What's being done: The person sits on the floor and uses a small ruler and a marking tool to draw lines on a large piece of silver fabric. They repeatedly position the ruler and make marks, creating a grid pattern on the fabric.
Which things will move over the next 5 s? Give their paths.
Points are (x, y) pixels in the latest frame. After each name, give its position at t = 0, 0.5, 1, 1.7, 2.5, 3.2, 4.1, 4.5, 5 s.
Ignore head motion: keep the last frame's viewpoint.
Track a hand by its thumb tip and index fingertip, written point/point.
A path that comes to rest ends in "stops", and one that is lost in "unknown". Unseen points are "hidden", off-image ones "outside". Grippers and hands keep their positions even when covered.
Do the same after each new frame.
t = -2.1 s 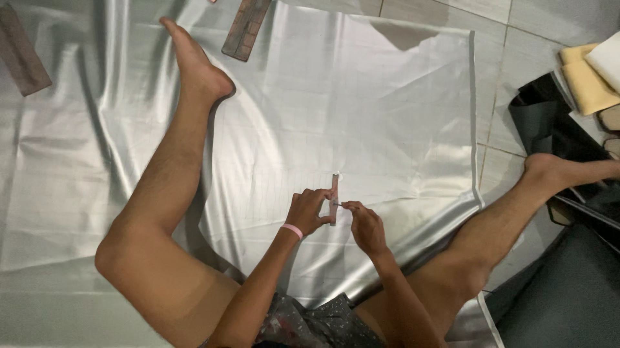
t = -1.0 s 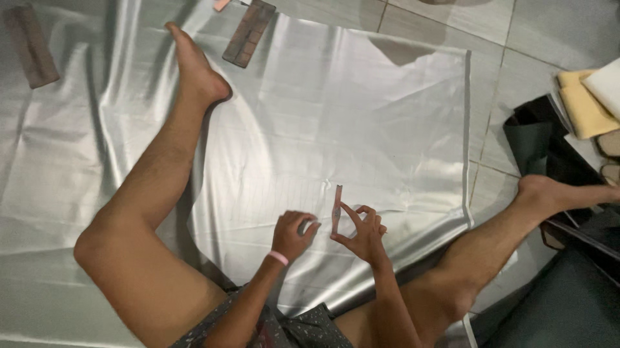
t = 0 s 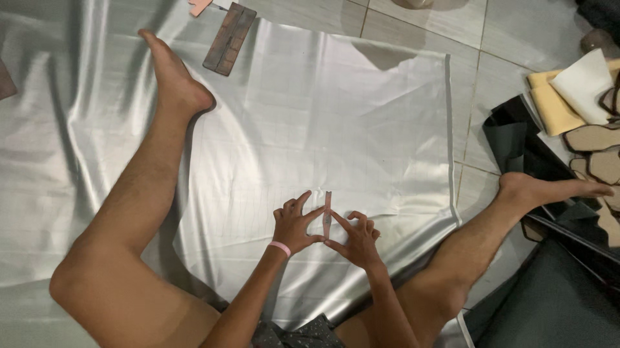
small narrow pink ruler: (327, 217) (326, 211) (327, 213) (337, 216) (336, 219) (349, 218) (346, 214) (347, 220) (346, 224)
thin marking pen: (361, 220) (352, 187) (335, 204) (346, 215) (350, 221) (368, 215) (348, 230) (355, 195) (358, 200)
left hand: (137, 28)/(178, 33) (134, 30)/(170, 42) (134, 28)/(171, 37) (335, 240)/(333, 224) (336, 244)/(330, 209) (346, 243)/(345, 208) (350, 240)/(350, 236) (350, 246)/(351, 237) (343, 244)/(341, 229)
right hand: (325, 246)/(331, 215) (361, 198)/(353, 191) (334, 208)/(326, 206) (356, 222)/(347, 215) (357, 225)/(352, 220) (382, 217)/(374, 215) (356, 239)/(350, 236) (370, 196)/(358, 196) (369, 203)/(360, 200)

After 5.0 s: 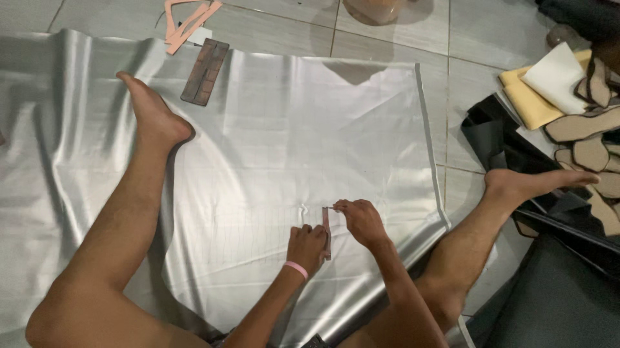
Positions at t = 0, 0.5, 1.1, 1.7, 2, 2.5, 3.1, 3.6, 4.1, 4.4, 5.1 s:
small narrow pink ruler: (326, 233) (329, 229) (331, 234) (347, 235) (343, 238) (340, 231) (339, 221) (346, 222) (342, 220) (344, 227) (346, 230)
thin marking pen: (335, 207) (338, 256) (341, 235) (376, 241) (372, 242) (371, 237) (387, 223) (349, 246) (350, 202) (353, 209) (355, 235)
left hand: (325, 253)/(322, 238) (331, 255)/(320, 244) (333, 260)/(331, 229) (326, 256)/(318, 226) (338, 262)/(331, 226) (339, 256)/(336, 223) (350, 250)/(352, 228) (349, 244)/(351, 230) (349, 237)/(350, 232) (346, 250)/(343, 227) (347, 253)/(344, 229)
right hand: (345, 209)/(337, 208) (347, 257)/(340, 254) (354, 235)/(344, 230) (349, 262)/(352, 235) (347, 264)/(347, 236) (343, 258)/(345, 232) (371, 222)/(374, 214) (355, 253)/(350, 251) (358, 200)/(350, 202) (360, 214)/(354, 212) (368, 239)/(360, 234)

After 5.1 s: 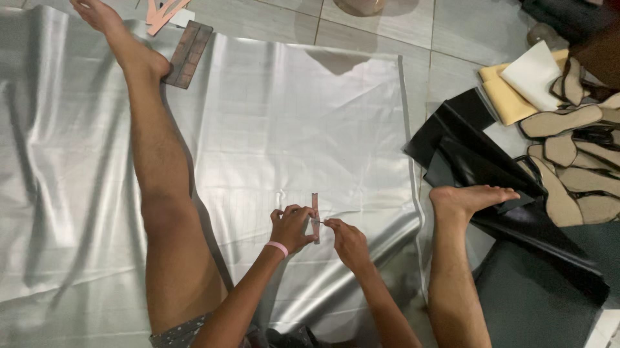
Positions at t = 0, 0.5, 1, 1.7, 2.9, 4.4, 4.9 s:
small narrow pink ruler: (316, 218) (315, 218) (324, 219) (326, 217) (328, 213) (332, 218) (335, 218)
thin marking pen: (324, 222) (323, 220) (356, 215) (358, 222) (330, 226) (341, 222) (355, 210)
left hand: (316, 241)/(314, 217) (314, 241)/(313, 216) (323, 244)/(321, 211) (326, 241)/(322, 209) (331, 237)/(336, 219) (334, 241)/(327, 203) (337, 244)/(332, 206)
right hand: (336, 227)/(328, 222) (333, 220)/(327, 217) (353, 218)/(351, 216) (329, 246)/(331, 217) (337, 235)/(328, 233) (350, 226)/(343, 220) (370, 214)/(361, 207)

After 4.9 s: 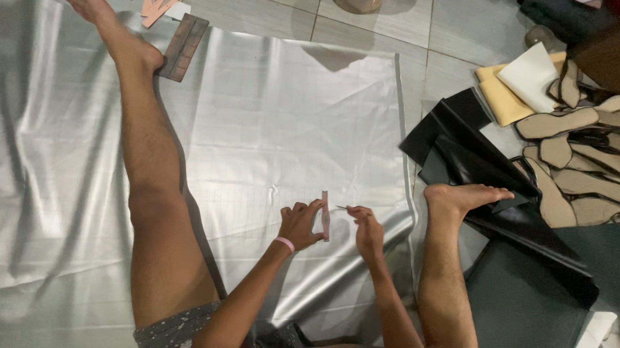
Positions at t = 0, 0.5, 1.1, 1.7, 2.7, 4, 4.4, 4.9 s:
small narrow pink ruler: (325, 216) (327, 215) (327, 213) (331, 213) (331, 217) (341, 225) stops
thin marking pen: (346, 208) (343, 210) (343, 201) (337, 189) (347, 236) (387, 222) (385, 226) (383, 230)
left hand: (327, 241)/(323, 203) (328, 240)/(326, 202) (338, 244)/(350, 224) (345, 240)/(342, 225) (332, 238)/(330, 210) (338, 293)/(335, 262) (349, 284)/(349, 254) (346, 275)/(341, 261)
right hand: (361, 211)/(352, 205) (363, 210)/(353, 210) (352, 202)/(343, 202) (348, 194)/(338, 193) (357, 238)/(346, 234) (385, 223)/(381, 220) (473, 293)/(477, 289) (425, 235)/(431, 222)

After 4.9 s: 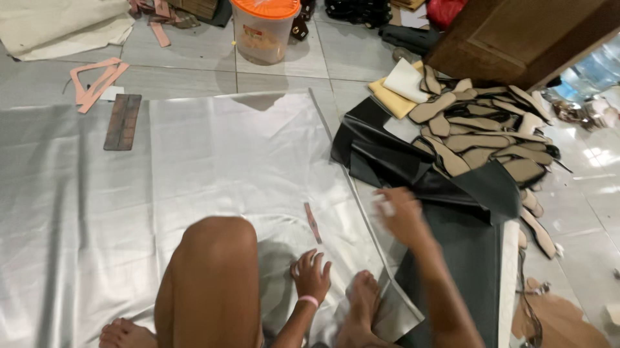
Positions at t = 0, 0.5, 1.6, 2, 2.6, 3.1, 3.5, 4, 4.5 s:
small narrow pink ruler: (313, 222) (326, 226) (319, 228) (317, 226) stops
thin marking pen: (348, 217) (349, 222) (340, 223) (339, 218) (339, 219) (336, 205) (322, 234) (313, 202) (323, 232)
left hand: (329, 265)/(322, 255) (294, 241)/(281, 231) (298, 215)/(287, 198) (321, 246)/(307, 220) (324, 246)/(310, 219) (322, 243)/(320, 223) (323, 245)/(320, 226) (331, 238)/(324, 230) (320, 244)/(312, 229)
right hand: (377, 206)/(378, 195) (332, 251)/(329, 222) (326, 255)/(319, 224) (325, 252)/(317, 222) (323, 252)/(316, 221) (327, 219)/(327, 203) (325, 237)/(325, 241) (320, 199)/(313, 201) (333, 233)/(322, 232)

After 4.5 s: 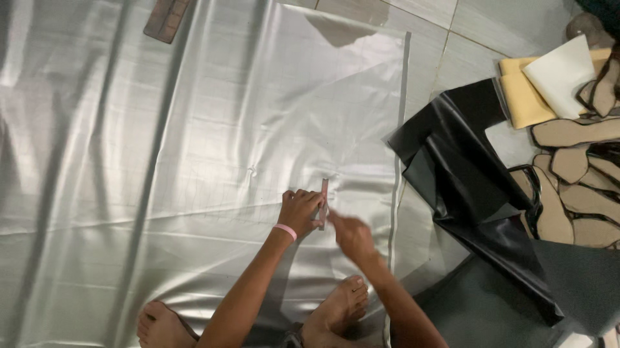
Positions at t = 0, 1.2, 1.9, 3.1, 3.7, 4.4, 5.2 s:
small narrow pink ruler: (324, 204) (326, 207) (332, 208) (334, 205) (335, 205) (332, 206) (337, 205)
thin marking pen: (330, 216) (342, 207) (361, 216) (346, 195) (338, 210) (343, 197) (344, 208)
left hand: (321, 226)/(320, 207) (325, 231)/(324, 192) (330, 230)/(331, 195) (334, 226)/(339, 211) (332, 225)/(340, 207) (328, 226)/(332, 200) (335, 228)/(335, 195)
right hand: (341, 223)/(329, 214) (356, 211)/(349, 207) (331, 237)/(337, 208) (348, 203)/(345, 199) (346, 220)/(337, 218) (350, 205)/(343, 197) (355, 209)/(349, 206)

